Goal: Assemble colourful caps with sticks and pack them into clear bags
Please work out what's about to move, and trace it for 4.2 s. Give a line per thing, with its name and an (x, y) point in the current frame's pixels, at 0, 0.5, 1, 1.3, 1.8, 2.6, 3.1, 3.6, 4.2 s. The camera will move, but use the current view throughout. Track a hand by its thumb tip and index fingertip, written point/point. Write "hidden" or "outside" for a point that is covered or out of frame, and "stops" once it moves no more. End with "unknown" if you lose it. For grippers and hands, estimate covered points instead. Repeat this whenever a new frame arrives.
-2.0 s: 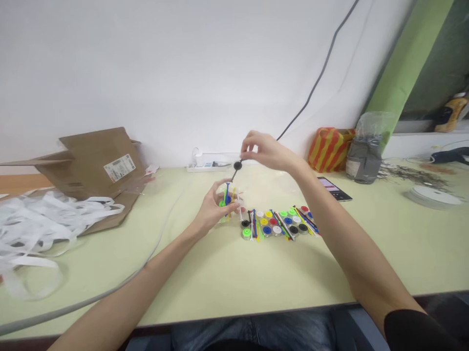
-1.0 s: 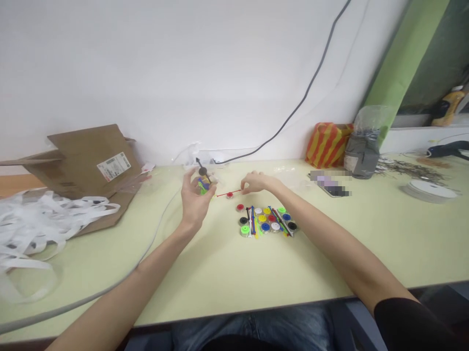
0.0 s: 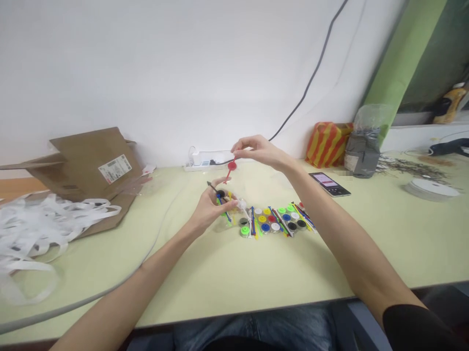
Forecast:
assembled black cap with stick: (220, 194) (219, 194) (216, 192) (216, 193) (216, 188) (216, 183) (215, 185) (219, 189) (225, 194)
assembled red cap with stick: (232, 166) (226, 170) (224, 189) (225, 190) (230, 178) (230, 181) (232, 195) (235, 198) (231, 206)
left hand: (238, 202)/(230, 179) (238, 201)/(231, 181) (235, 197)/(227, 181) (235, 197)/(226, 181) (235, 197)/(227, 178) (229, 189)/(221, 178) (225, 186)/(221, 178) (231, 191)/(223, 180) (215, 181)/(224, 181)
right hand: (235, 155)/(237, 158) (224, 158)/(225, 162) (223, 173)/(223, 176) (224, 174)/(225, 178) (229, 159)/(228, 164) (228, 165)/(228, 169) (225, 176)/(227, 183) (216, 178)/(215, 179) (223, 183)/(224, 185)

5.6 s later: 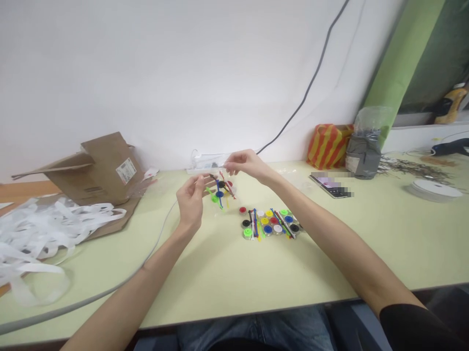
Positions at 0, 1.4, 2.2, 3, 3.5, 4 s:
clear plastic bag with colourful pieces: (221, 191) (254, 173) (264, 180) stops
assembled red cap with stick: (229, 184) (261, 172) hidden hidden hidden hidden
left hand: (206, 177)/(210, 174) (222, 196)/(220, 203) (227, 212)/(245, 206) (244, 216)/(245, 218) (235, 212)/(240, 209) (240, 209)/(246, 207)
right hand: (225, 168)/(226, 170) (257, 162)/(258, 163) (266, 169)/(266, 163) (253, 218)/(251, 222) stops

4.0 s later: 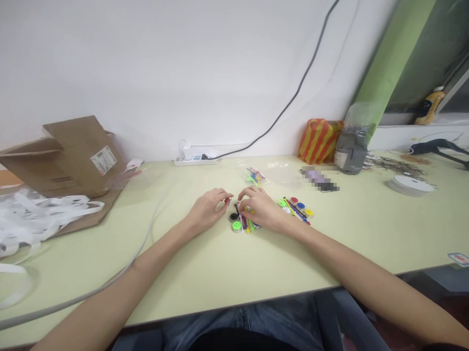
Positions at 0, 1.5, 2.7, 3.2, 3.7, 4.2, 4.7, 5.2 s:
red cap: (226, 201) (230, 202) (227, 202) (224, 210) (228, 203) (234, 196) (235, 199) (236, 199)
red stick: (244, 221) (239, 197) (235, 198) (230, 209) (231, 205) (235, 197) stops
left hand: (228, 203)/(235, 200) (236, 206)/(239, 203) (240, 201)/(227, 217) (239, 209)/(233, 218) (234, 203)/(239, 196) (235, 202)/(242, 187) (238, 205)/(247, 192) (237, 206)/(247, 195)
right hand: (241, 212)/(240, 216) (243, 196)/(242, 201) (247, 191)/(246, 197) (235, 205)/(239, 208) (234, 206)/(238, 209) (237, 202)/(239, 206) (240, 199)/(239, 203) (240, 199)/(240, 202)

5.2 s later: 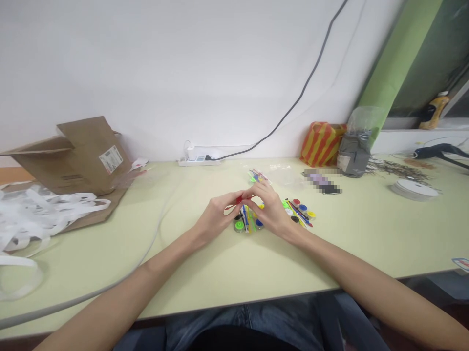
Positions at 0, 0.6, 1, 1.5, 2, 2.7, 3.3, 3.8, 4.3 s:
red cap: (240, 199) (238, 199) (237, 201) (236, 201) (229, 196) hidden hidden hidden hidden
red stick: (240, 198) (240, 198) (239, 199) (239, 200) (234, 193) stops
black cap: (237, 217) (237, 217) (237, 217) (237, 217) (237, 217) (236, 215) (235, 213) (233, 208) (228, 199)
blue stick: (245, 217) (245, 217) (245, 217) (245, 217) (245, 217) (245, 217) (245, 217) (241, 219) (237, 204)
left hand: (241, 206)/(251, 196) (240, 204)/(247, 199) (238, 205)/(246, 200) (238, 205)/(243, 203) (232, 197)/(231, 194) (241, 217)/(242, 217) (240, 217)/(240, 218) (237, 212)/(238, 213) (236, 203)/(230, 201)
right hand: (244, 199)/(244, 202) (245, 199)/(245, 202) (243, 199)/(245, 203) (243, 200)/(244, 204) (253, 197)/(242, 189) (247, 207)/(241, 210) (246, 213)/(242, 216) (242, 212)/(239, 215) (244, 199)/(241, 202)

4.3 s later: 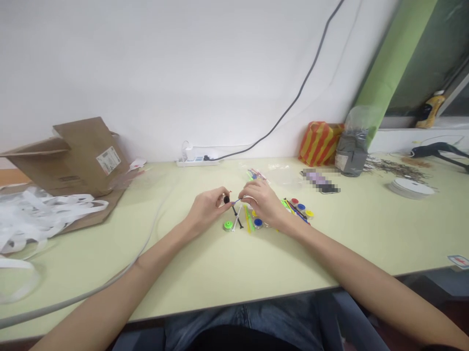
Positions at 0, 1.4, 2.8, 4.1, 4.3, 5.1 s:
black stick: (237, 216) (237, 216) (239, 206) (233, 197) (232, 197) (229, 196)
blue stick: (234, 204) (243, 219) stops
left hand: (234, 203)/(228, 201) (230, 200)/(231, 198) (233, 200)/(232, 196) (237, 203)/(237, 197) (239, 203)/(237, 197) (240, 202)/(241, 201)
right hand: (242, 199)/(239, 202) (244, 208)/(236, 213) (238, 202)/(237, 205) (242, 194)/(244, 199) (241, 196)/(241, 196) (244, 197)/(236, 200)

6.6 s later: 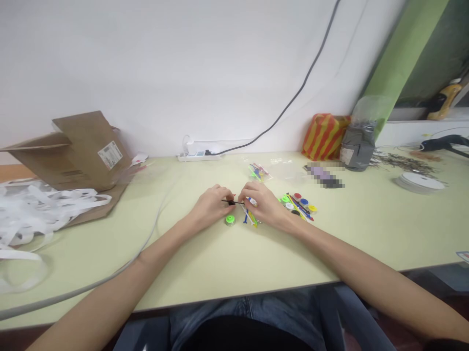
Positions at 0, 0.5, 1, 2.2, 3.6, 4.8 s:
green cap: (229, 219) (229, 219) (232, 206) (231, 196) (239, 196) (230, 206)
green stick: (254, 217) (254, 217) (254, 217) hidden (232, 194) (235, 204)
left hand: (232, 206)/(235, 205) (234, 207)/(231, 211) (232, 210)/(236, 209) (242, 202)/(236, 199) (242, 192)/(248, 197) (236, 210)/(235, 206)
right hand: (246, 199)/(239, 205) (252, 197)/(245, 201) (249, 208)/(250, 212) (247, 188)/(251, 192) (243, 192)/(240, 196) (256, 188)/(249, 188)

